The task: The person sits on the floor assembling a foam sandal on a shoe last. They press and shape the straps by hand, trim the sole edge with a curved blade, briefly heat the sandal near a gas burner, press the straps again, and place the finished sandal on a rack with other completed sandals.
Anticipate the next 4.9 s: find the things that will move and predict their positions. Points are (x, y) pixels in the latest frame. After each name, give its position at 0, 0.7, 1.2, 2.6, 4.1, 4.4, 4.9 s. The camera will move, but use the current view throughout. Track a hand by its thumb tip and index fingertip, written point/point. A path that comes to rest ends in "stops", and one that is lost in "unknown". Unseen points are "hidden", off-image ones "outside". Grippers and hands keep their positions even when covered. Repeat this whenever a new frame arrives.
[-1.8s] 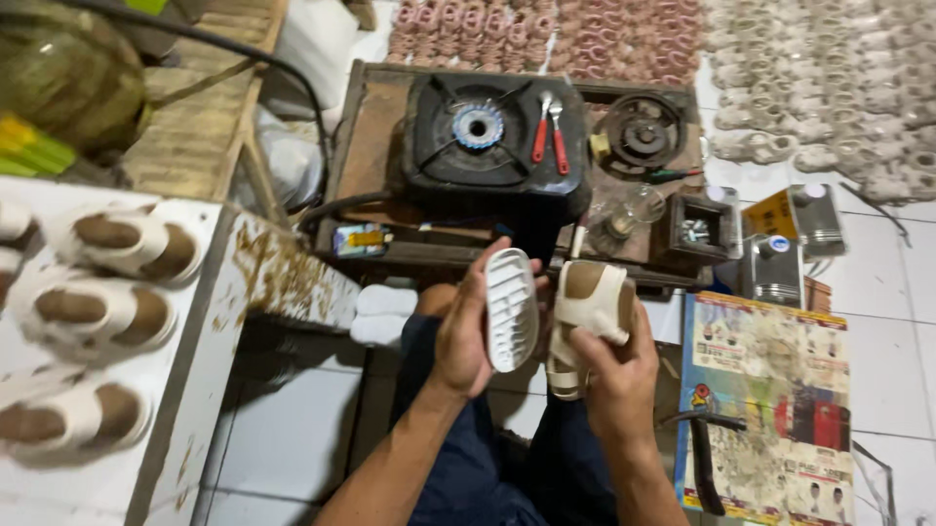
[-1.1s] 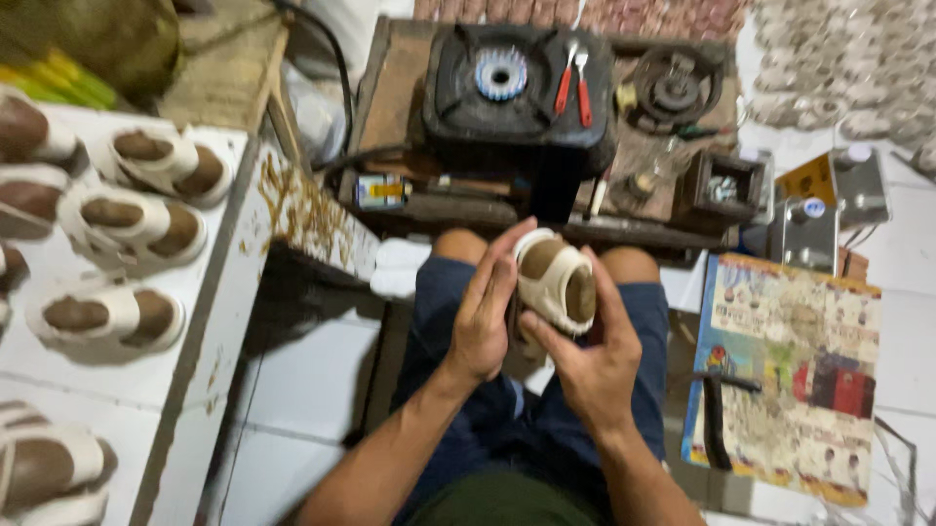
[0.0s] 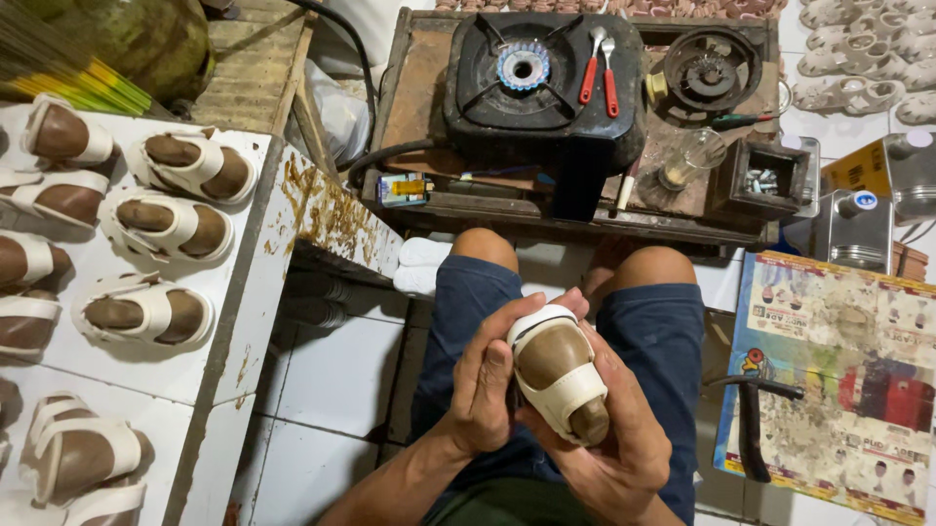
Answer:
white ribbed sandal sole: (538, 320) (528, 330) (523, 333) (608, 384) (572, 451) (575, 460) (591, 410)
cream strapped sandal on brown last: (560, 380) (549, 387) (551, 384) (615, 440) (573, 516) (578, 525) (568, 454)
left hand: (496, 344)/(539, 300) (485, 354)/(528, 310) (483, 356)/(528, 316) (556, 443)/(597, 376) (535, 459)/(572, 462) (538, 466)/(573, 472) (554, 430)/(572, 368)
right hand: (520, 412)/(602, 351) (508, 420)/(584, 357) (515, 419)/(586, 351) (604, 463)/(579, 461) (585, 506)/(608, 459) (583, 514)/(609, 467) (594, 502)/(564, 437)

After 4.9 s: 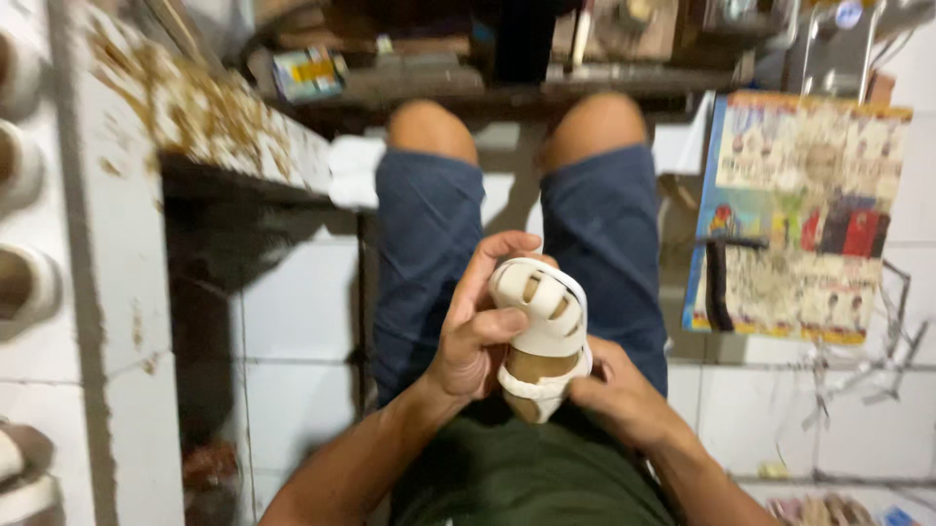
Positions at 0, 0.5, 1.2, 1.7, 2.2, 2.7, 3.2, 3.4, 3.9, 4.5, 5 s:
white ribbed sandal sole: (563, 285) (569, 105) (556, 119) (574, 193) (571, 217) (565, 223) (575, 216) (584, 198) (572, 260) (562, 205) (567, 213)
cream strapped sandal on brown last: (541, 336) (566, 79) (552, 100) (536, 218) (537, 255) (539, 264) (540, 248) (555, 234) (621, 277) (525, 213) (530, 219)
dark cobbler's hammer: (718, 269) (718, 269) (718, 269) (718, 269) (718, 269) (718, 269) (718, 269) (718, 269) (718, 269) (717, 247) (670, 190)
left hand: (522, 313)/(536, 240) (577, 136)/(587, 25) (578, 132)/(564, 61) (499, 174)/(525, 125) (543, 268)/(549, 186) (565, 296)/(557, 211) (562, 271)/(552, 185) (605, 273)/(569, 178) (566, 233)/(589, 219) (489, 166)/(516, 141) (523, 198)/(540, 155)
right hand: (573, 379)/(536, 318) (585, 143)/(632, 77) (629, 131)/(585, 129) (565, 282)/(590, 189) (587, 241)/(584, 188) (587, 246)/(590, 208) (604, 255)/(596, 214) (586, 288)/(613, 207) (675, 306)/(634, 200) (692, 256)/(721, 209) (637, 184)/(599, 173)

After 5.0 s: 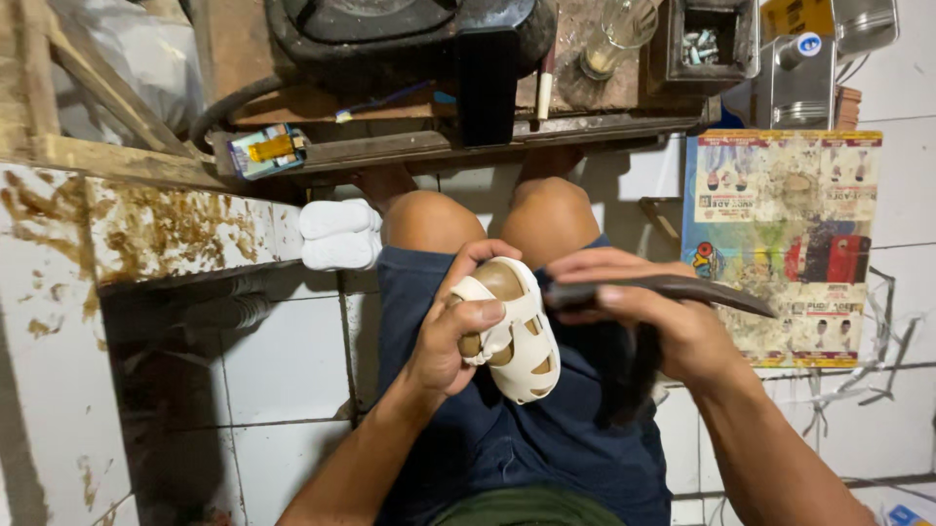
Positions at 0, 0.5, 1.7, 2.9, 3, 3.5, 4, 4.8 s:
white ribbed sandal sole: (543, 319) (534, 312) (531, 306) (562, 348) (558, 342) (545, 336) stops
cream strapped sandal on brown last: (505, 327) (500, 323) (494, 320) (529, 350) (514, 360) (507, 347) (510, 336) (505, 335)
dark cobbler's hammer: (646, 304) (643, 313) (644, 386) (659, 283) (650, 282) (653, 316) (648, 363) (643, 400)
left hand: (495, 310)/(510, 254) (485, 301)/(512, 256) (454, 274)/(480, 242) (556, 384)/(532, 328) (537, 364)/(529, 319) (510, 297)/(529, 289) (508, 290)/(523, 276) (502, 292)/(515, 278)
right hand: (612, 291)/(572, 274) (588, 325)/(557, 308) (620, 378)/(575, 354) (606, 326)/(572, 311) (611, 314)/(567, 306) (592, 323)/(569, 301) (592, 362)/(567, 339) (580, 386)/(565, 357)

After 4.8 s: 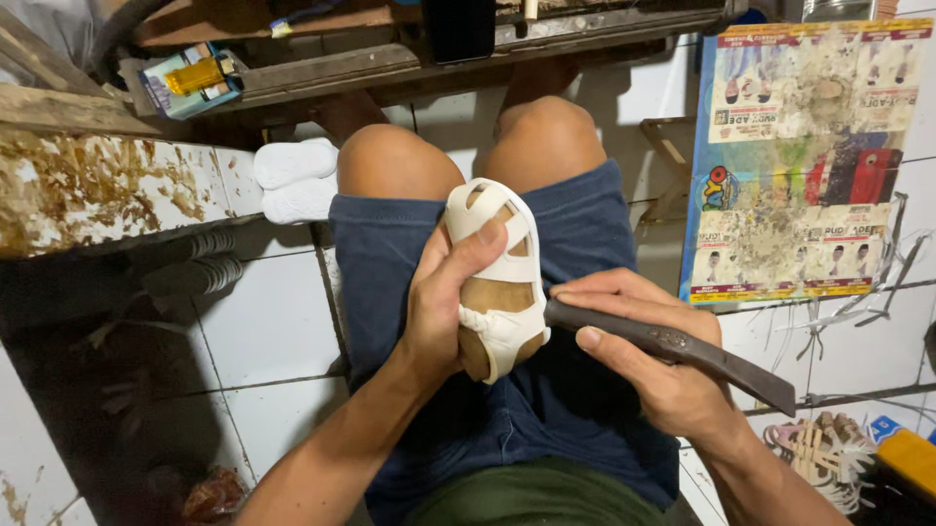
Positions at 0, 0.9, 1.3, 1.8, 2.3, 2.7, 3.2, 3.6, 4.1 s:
white ribbed sandal sole: (538, 272) (537, 262) (540, 251) (547, 232) (553, 239) (564, 258) (570, 280) (580, 298) (501, 239)
cream strapped sandal on brown last: (496, 279) (495, 274) (498, 278) (504, 278) (513, 270) (518, 277) (531, 283) (543, 293) (447, 261)
dark cobbler's hammer: (661, 345) (659, 297) (663, 276) (674, 260) (699, 255) (707, 232) (716, 233) (695, 203) (660, 312)
left hand: (490, 228)/(505, 210) (498, 233)/(502, 204) (510, 236)/(505, 214) (533, 249)/(516, 228) (550, 280)/(522, 245) (557, 301)/(533, 259) (571, 312)/(527, 266) (574, 325)/(536, 265) (471, 261)/(409, 183)
right hand: (586, 332)/(567, 300) (584, 299)/(557, 270) (596, 268)/(569, 243) (611, 257)/(581, 229) (614, 268)/(587, 238) (645, 266)/(597, 244) (629, 287)/(587, 268) (618, 290)/(586, 276) (654, 305)/(594, 273)

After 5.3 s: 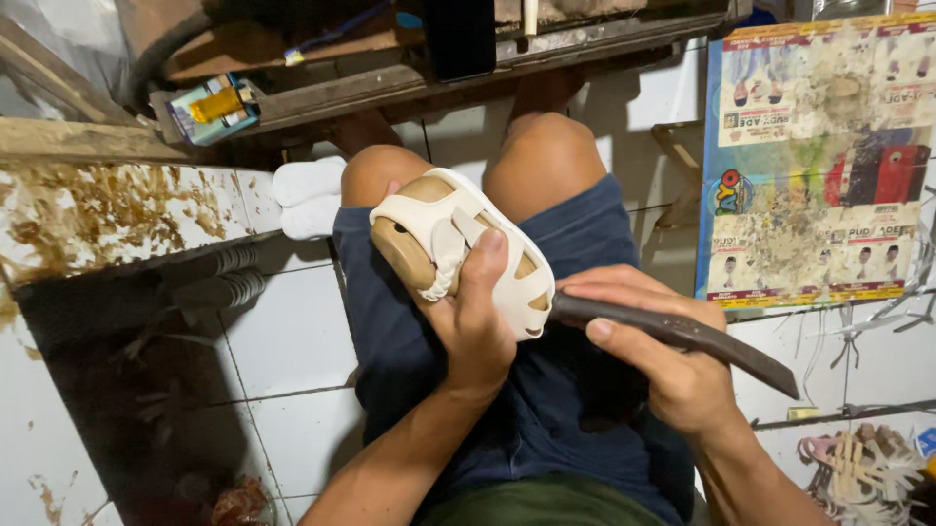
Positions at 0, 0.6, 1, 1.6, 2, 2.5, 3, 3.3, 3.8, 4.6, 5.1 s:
white ribbed sandal sole: (505, 224) (520, 237) (526, 248) (522, 279) (515, 259) (516, 267) (519, 259) (488, 278) (533, 267) (557, 352) (523, 339)
cream strapped sandal on brown last: (461, 251) (472, 258) (477, 270) (483, 297) (479, 291) (478, 297) (485, 297) (503, 334) (551, 320) (561, 406) (517, 387)
dark cobbler's hammer: (667, 333) (642, 274) (636, 279) (630, 304) (597, 249) (611, 274) (602, 227) (709, 231) (801, 331) stops
left hand: (487, 241)/(401, 187) (517, 268)/(429, 183) (522, 286)/(449, 185) (462, 278)/(485, 212) (477, 270)/(494, 213) (483, 278)/(499, 223) (510, 297)/(512, 232) (549, 425)/(500, 232) (618, 401)/(552, 236) (611, 497)/(600, 358) (384, 295)/(426, 230)
right hand: (606, 331)/(577, 301) (608, 305)/(571, 288) (609, 308)/(570, 292) (596, 320)/(567, 300) (575, 288)/(549, 264) (587, 316)/(559, 287) (584, 290)/(551, 266) (700, 192)/(706, 153) (693, 227)/(736, 144) (567, 488)/(565, 303) (505, 433)/(557, 411)

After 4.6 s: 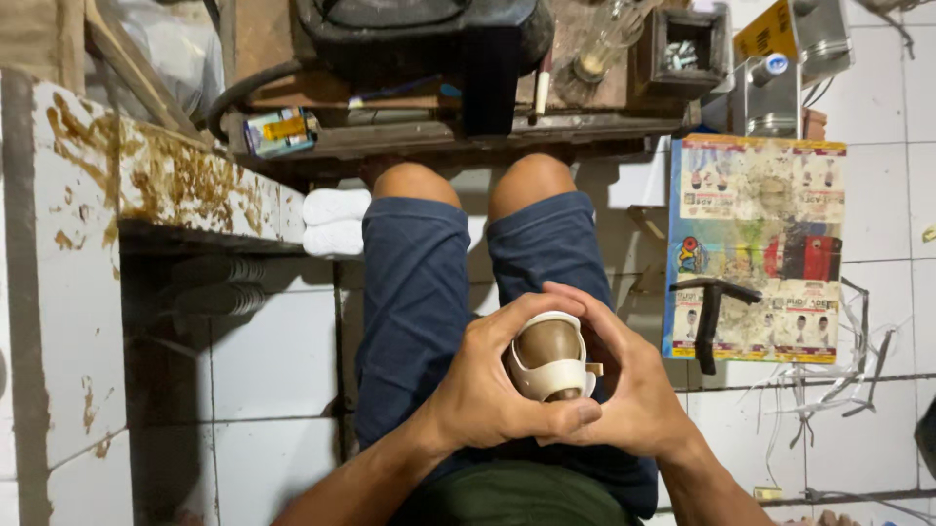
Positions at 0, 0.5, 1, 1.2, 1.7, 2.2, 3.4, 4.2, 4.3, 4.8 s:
white ribbed sandal sole: (550, 317) (531, 279) (499, 185) (490, 203) (525, 223) (291, 282) (166, 336) outside outside outside
cream strapped sandal on brown last: (550, 359) (524, 315) (498, 199) (491, 197) (511, 222) (259, 315) (221, 363) outside outside outside
cream sandal upper on brown last, without sole: hidden hidden hidden hidden hidden outside outside outside outside (237, 287)
left hand: (586, 415)/(582, 317) (446, 227)/(468, 208) (503, 218)/(489, 154) (484, 189)/(488, 173) (512, 266)/(506, 214) (228, 352)/(183, 243) (178, 401)/(61, 346) outside outside outside
right hand: (549, 434)/(556, 291) (507, 369)/(555, 311) (506, 199)/(505, 140) (501, 213)/(504, 153) (537, 232)/(507, 188) (352, 283)/(303, 252) (318, 429)/(254, 292) outside outside (244, 254)/(200, 218)

